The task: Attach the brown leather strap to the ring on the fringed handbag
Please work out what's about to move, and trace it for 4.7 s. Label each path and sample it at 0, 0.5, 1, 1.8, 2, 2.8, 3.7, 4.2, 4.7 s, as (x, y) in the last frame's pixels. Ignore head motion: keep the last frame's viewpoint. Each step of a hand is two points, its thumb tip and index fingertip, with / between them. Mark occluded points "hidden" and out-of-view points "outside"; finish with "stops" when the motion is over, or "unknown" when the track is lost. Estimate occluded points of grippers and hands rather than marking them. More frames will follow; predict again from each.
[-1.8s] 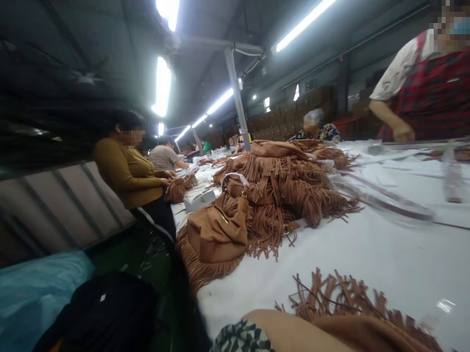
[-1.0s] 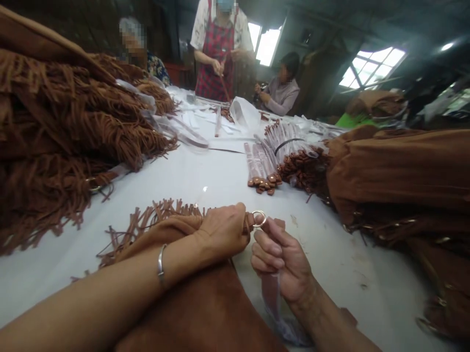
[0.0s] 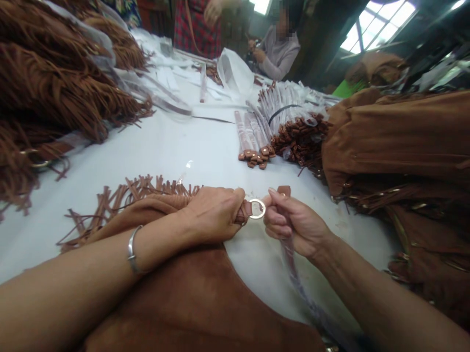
brown fringed suede handbag: (187, 288) (189, 286) (191, 278) (178, 253) (177, 237) (182, 247) (165, 206) (166, 208) (187, 236)
plastic-wrapped brown leather strap: (300, 284) (312, 287) (321, 286) (286, 275) (281, 252) (307, 220) (291, 209) (299, 210) (297, 208)
left hand: (238, 214)/(236, 207) (239, 220)/(239, 212) (258, 227)/(271, 194) (248, 199)/(257, 174) (246, 198)/(256, 173) (244, 182)/(245, 166) (245, 191)/(251, 179) (245, 195)/(251, 188) (245, 198)/(243, 192)
right hand: (265, 189)/(263, 207) (260, 207)/(268, 215) (262, 217)/(269, 221) (252, 188)/(255, 197) (254, 183)/(261, 194) (249, 189)/(255, 184) (255, 164)/(254, 178) (260, 162)/(257, 177) (255, 167)/(257, 184)

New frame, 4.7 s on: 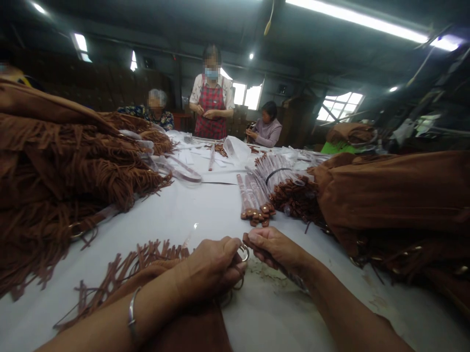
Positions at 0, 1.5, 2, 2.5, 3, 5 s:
brown fringed suede handbag: (180, 318) (190, 320) (184, 321) (181, 322) (183, 321) (222, 345)
plastic-wrapped brown leather strap: (294, 277) (301, 265) (305, 272) (295, 265) (302, 271) (289, 283)
left hand: (241, 265)/(239, 258) (244, 280)/(247, 271) (242, 273)/(243, 263) (240, 268)/(235, 261) (240, 269)/(233, 261) (259, 236)/(248, 236)
right hand: (247, 232)/(253, 248) (255, 249)/(260, 266) (251, 259)/(258, 272) (250, 253)/(252, 268) (251, 252)/(256, 266) (288, 247)/(289, 259)

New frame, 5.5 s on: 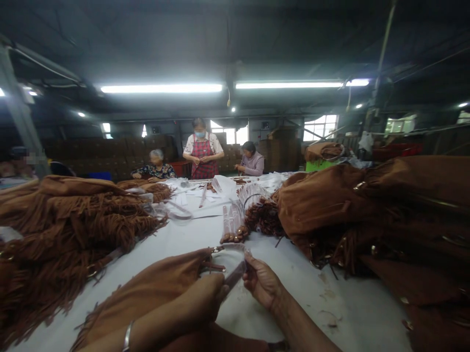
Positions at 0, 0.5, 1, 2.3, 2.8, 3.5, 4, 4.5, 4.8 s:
brown fringed suede handbag: (169, 298) (169, 298) (169, 298) (169, 298) (187, 337) (172, 327) (170, 289) (171, 284) (167, 286)
plastic-wrapped brown leather strap: (241, 268) (241, 268) (245, 255) (248, 260) (237, 259) (248, 264) (228, 258) (226, 262) (226, 262)
left hand: (230, 286)/(225, 299) (245, 260)/(243, 273) (218, 262)/(215, 286) (242, 285)/(234, 287) (260, 325)/(253, 300) (238, 301)/(233, 256) (228, 287)/(229, 287) (231, 291)/(228, 295) (231, 285)/(226, 299)
right hand: (243, 251)/(246, 262) (240, 256)/(240, 263) (250, 250)/(251, 252) (237, 279)/(244, 290) (246, 277)/(240, 275) (251, 248)/(250, 257) (238, 260)/(238, 273) (236, 260)/(238, 274) (234, 263)/(238, 281)

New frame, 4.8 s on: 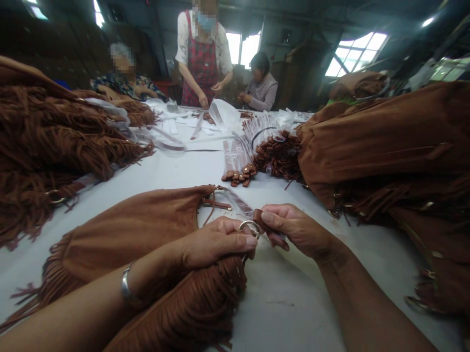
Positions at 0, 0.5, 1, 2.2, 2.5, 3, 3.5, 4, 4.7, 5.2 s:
brown fringed suede handbag: (151, 254) (144, 256) (144, 262) (115, 268) (106, 276) (103, 269) (93, 271) (93, 273) (99, 265) (99, 263)
plastic-wrapped brown leather strap: (245, 208) (241, 214) (240, 214) (238, 226) (237, 246) (228, 245) (214, 240) (220, 243) (225, 256) (219, 246)
left hand: (258, 241)/(247, 254) (254, 266)/(245, 263) (247, 256)/(247, 242) (245, 278)/(224, 279) (245, 308)/(224, 298) (243, 333)/(220, 288) (215, 312)/(195, 292) (224, 312)/(208, 287) (217, 310)/(208, 296) (214, 299)/(205, 287)
right hand: (261, 213)/(262, 232) (257, 220)/(259, 233) (251, 232)/(254, 231) (252, 252)/(257, 266) (257, 303)/(270, 313) (219, 321)/(234, 313) (207, 290)/(228, 287) (227, 280)/(234, 291) (230, 338)/(247, 334) (214, 311)/(235, 310)

